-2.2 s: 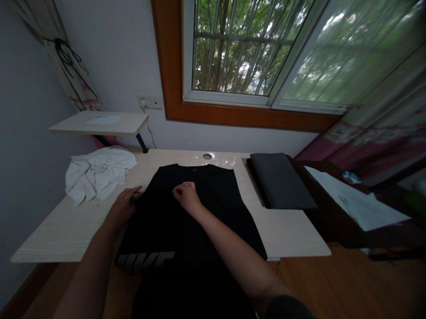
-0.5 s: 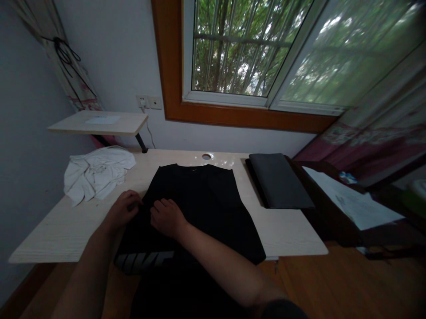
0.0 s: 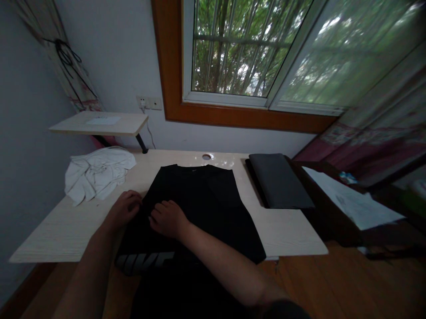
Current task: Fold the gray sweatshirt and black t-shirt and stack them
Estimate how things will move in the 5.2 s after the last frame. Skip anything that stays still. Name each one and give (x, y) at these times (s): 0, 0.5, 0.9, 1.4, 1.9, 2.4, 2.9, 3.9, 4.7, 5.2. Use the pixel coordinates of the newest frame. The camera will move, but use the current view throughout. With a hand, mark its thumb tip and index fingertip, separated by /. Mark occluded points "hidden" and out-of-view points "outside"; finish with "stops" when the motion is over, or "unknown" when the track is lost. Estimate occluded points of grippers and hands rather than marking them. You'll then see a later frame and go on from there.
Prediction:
left hand: (138, 205)/(141, 205) (144, 202)/(151, 196) (174, 193)/(178, 185) (172, 182)/(169, 172) (178, 188)/(176, 175) (175, 185)/(167, 175) (173, 184)/(167, 174) (175, 175)/(171, 166) stops
right hand: (150, 219)/(155, 217) (217, 187)/(212, 181) (224, 189)/(224, 181) (224, 190)/(224, 181) (219, 185)/(221, 176) (216, 186)/(220, 177) (210, 185)/(213, 176) unknown

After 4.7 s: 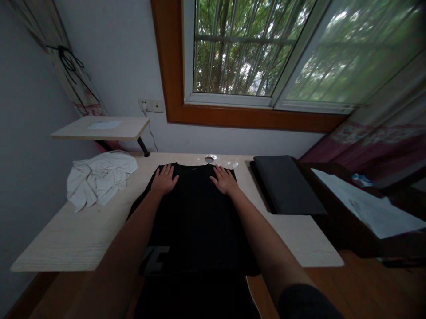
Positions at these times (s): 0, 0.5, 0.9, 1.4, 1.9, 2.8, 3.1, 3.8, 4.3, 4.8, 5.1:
black Nike t-shirt: (194, 219) (194, 219) (193, 219) (194, 222) (194, 221) (193, 213) (194, 209) stops
left hand: (178, 176)/(174, 167) (178, 176)/(174, 167) (177, 176)/(173, 167) (171, 176)/(174, 170) (161, 213)/(164, 199) (160, 200)/(161, 187) (163, 191)/(163, 180) (165, 182)/(165, 172) stops
right hand: (212, 177)/(214, 169) (221, 182)/(220, 179) (230, 200)/(227, 189) (233, 208)/(231, 195) (237, 207)/(234, 202) (233, 198)/(230, 191) (233, 189)/(229, 183) (231, 180)/(227, 175) (231, 180)/(227, 175) (231, 182)/(229, 180) (225, 187)/(220, 182)

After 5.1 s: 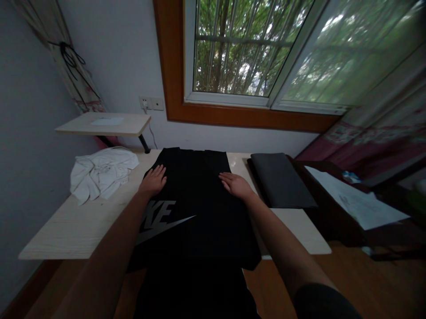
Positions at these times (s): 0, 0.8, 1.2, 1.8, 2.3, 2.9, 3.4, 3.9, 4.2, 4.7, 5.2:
left hand: (165, 178)/(166, 169) (166, 180)/(169, 171) (164, 194)/(168, 184) (161, 201)/(167, 189) (166, 187)/(171, 178) (166, 179)/(171, 171) (165, 179)/(171, 172) (179, 182)/(182, 175) (184, 190)/(186, 180) (169, 199)/(174, 189) (151, 205)/(157, 195)
right hand: (223, 183)/(219, 178) (218, 194)/(219, 182) (218, 195)/(219, 183) unknown

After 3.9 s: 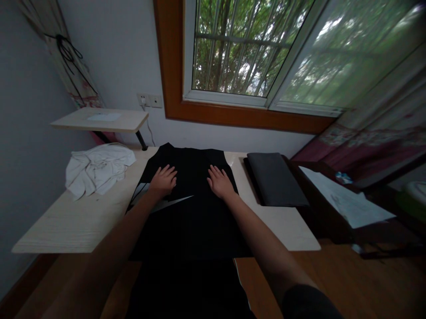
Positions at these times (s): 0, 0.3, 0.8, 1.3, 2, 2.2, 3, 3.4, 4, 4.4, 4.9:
left hand: (175, 179)/(178, 173) (180, 187)/(183, 177) (165, 195)/(170, 186) (147, 201)/(154, 191) (133, 194)/(137, 191) (133, 194)/(136, 190) (134, 198)/(140, 190) (134, 200)/(140, 196) (134, 199)/(138, 201) stops
right hand: (208, 179)/(208, 171) (201, 187)/(202, 177) (225, 191)/(224, 181) (234, 193)/(233, 184) (236, 194)/(235, 189) (237, 195)/(235, 191) (238, 197)/(235, 188) (239, 198)/(235, 189) (239, 198)/(235, 190) (240, 200)/(234, 191) (241, 202)/(234, 198)

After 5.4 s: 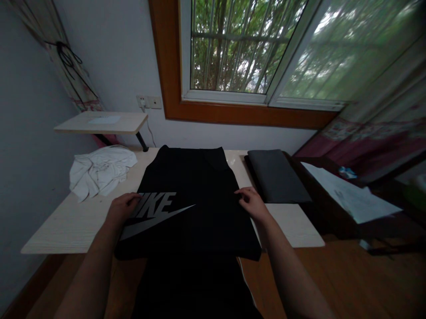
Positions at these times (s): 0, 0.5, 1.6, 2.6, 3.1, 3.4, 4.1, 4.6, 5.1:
black Nike t-shirt: (190, 202) (191, 202) (190, 203) (196, 207) (192, 206) (180, 209) (182, 212) (185, 211) (186, 211)
left hand: (138, 199)/(141, 198) (138, 199)/(141, 197) (138, 198)/(143, 193) (156, 188)/(161, 184) (156, 191)/(162, 184) (154, 191)/(160, 186) (167, 186)/(169, 185) (176, 184)/(180, 178) (175, 186)/(179, 178)
right hand: (242, 200)/(235, 193) (240, 196)/(237, 189) (240, 186)/(239, 185) (238, 180)/(240, 182) (210, 166)/(212, 166) (165, 181)/(161, 180) (198, 199)/(195, 197) (192, 170)/(181, 164) (191, 164)/(185, 166)

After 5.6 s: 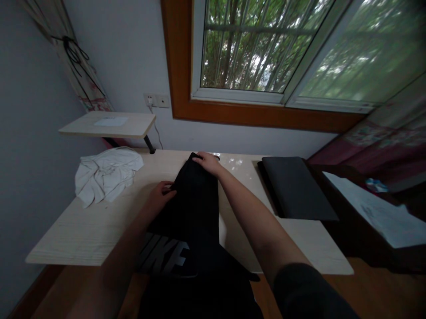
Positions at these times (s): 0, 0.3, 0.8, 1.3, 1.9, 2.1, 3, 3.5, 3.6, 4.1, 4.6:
black Nike t-shirt: (188, 222) (185, 222) (184, 223) (188, 223) (198, 225) (197, 224) (192, 221) (198, 215) (198, 214) (197, 213) (202, 205)
left hand: (176, 192)/(174, 185) (170, 191)/(171, 185) (168, 188)/(169, 183) (172, 195)/(173, 190) (185, 176)/(183, 167) (188, 171)/(188, 163) (182, 168)/(183, 158) (185, 179)/(188, 177) (185, 185)/(189, 184) (183, 181)/(187, 179) (185, 169)/(187, 166)
right hand: (194, 159)/(194, 160) (188, 161)/(190, 161) (193, 162)/(194, 159) (214, 188)/(212, 183) (223, 185)/(216, 182) (223, 186)/(218, 182) (221, 194)/(215, 188) (221, 185)/(216, 179) (222, 186)/(217, 179) (224, 199)/(218, 192) (219, 183)/(214, 176)

